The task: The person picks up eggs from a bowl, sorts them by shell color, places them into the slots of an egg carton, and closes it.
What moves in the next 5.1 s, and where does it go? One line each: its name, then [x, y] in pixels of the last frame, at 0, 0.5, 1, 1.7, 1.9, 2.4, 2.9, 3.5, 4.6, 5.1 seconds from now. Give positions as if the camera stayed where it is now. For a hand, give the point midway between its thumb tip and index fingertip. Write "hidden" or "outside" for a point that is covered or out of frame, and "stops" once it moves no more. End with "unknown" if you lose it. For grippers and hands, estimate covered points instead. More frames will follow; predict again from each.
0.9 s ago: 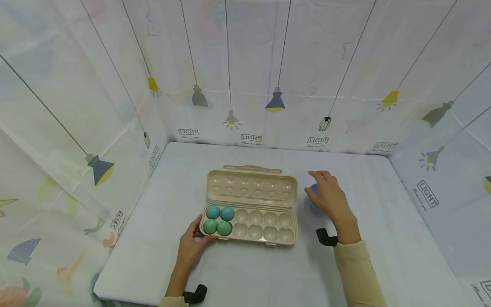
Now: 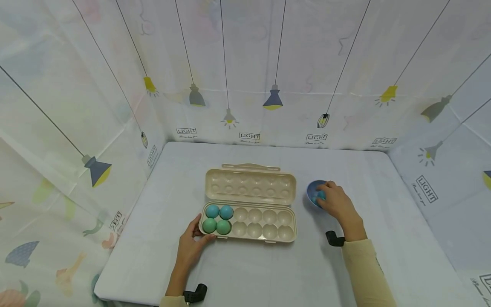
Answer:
blue egg: [320, 197] [318, 199] [317, 198] [317, 196] [319, 194] [316, 187] [296, 184] [263, 195] [241, 212] [240, 214]
right hand: [321, 194] [318, 197] [317, 198] [317, 194] [318, 191] [319, 183] [297, 181] [265, 194] [244, 210] [244, 212]

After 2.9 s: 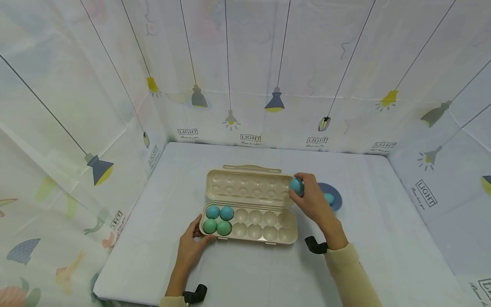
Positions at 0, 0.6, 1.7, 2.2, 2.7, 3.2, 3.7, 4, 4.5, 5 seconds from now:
blue egg: [297, 186] [264, 196] [242, 213] stops
right hand: [298, 183] [266, 195] [245, 211] [244, 213] [243, 214] [243, 214] [250, 209] [258, 198] [280, 187] [311, 182]

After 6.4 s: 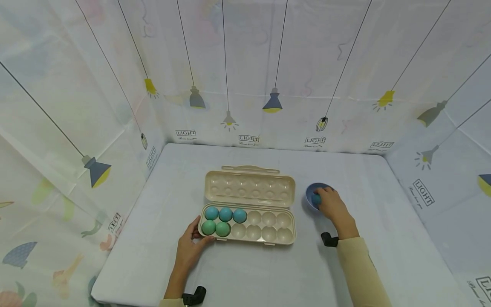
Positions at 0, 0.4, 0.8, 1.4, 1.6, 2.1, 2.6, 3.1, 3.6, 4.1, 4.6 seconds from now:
blue egg: [318, 200] [317, 199] [319, 191] [309, 189] [303, 190] [291, 191] [279, 196] [264, 208] [257, 214] [255, 216] [254, 217]
right hand: [321, 198] [321, 198] [322, 191] [312, 186] [305, 186] [293, 188] [280, 194] [266, 206] [261, 212] [259, 214] [258, 216]

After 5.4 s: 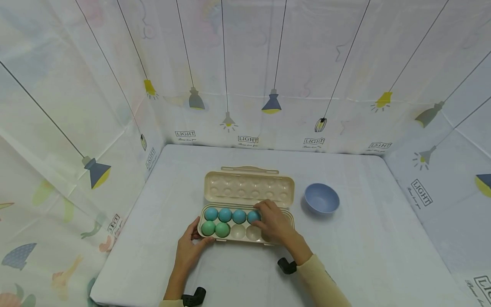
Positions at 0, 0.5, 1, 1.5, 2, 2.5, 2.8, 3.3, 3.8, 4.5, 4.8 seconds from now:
left hand: [214, 225] [214, 225] [214, 225] [214, 226] [214, 225] [202, 211] [199, 193] [211, 172] [217, 171] [216, 174] [215, 178]
right hand: [259, 214] [264, 195] [281, 175] [283, 179] [282, 180] [283, 181] [283, 182] [283, 182] [283, 183] [292, 180] [292, 183]

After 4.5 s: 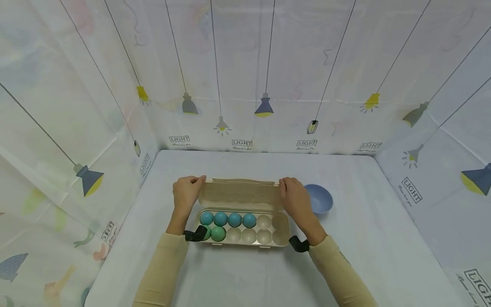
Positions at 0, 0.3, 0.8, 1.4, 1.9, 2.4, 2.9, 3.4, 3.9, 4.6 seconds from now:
beige egg carton: [242, 212] [242, 215] [242, 218] [241, 224] [242, 227] stops
left hand: [211, 177] [210, 181] [208, 191] [208, 210] [209, 226] [210, 230] [210, 230] [212, 232] [218, 234] [220, 233]
right hand: [286, 182] [285, 184] [288, 199] [286, 217] [285, 231] [283, 235] [283, 235] [279, 239] [276, 242] [272, 238]

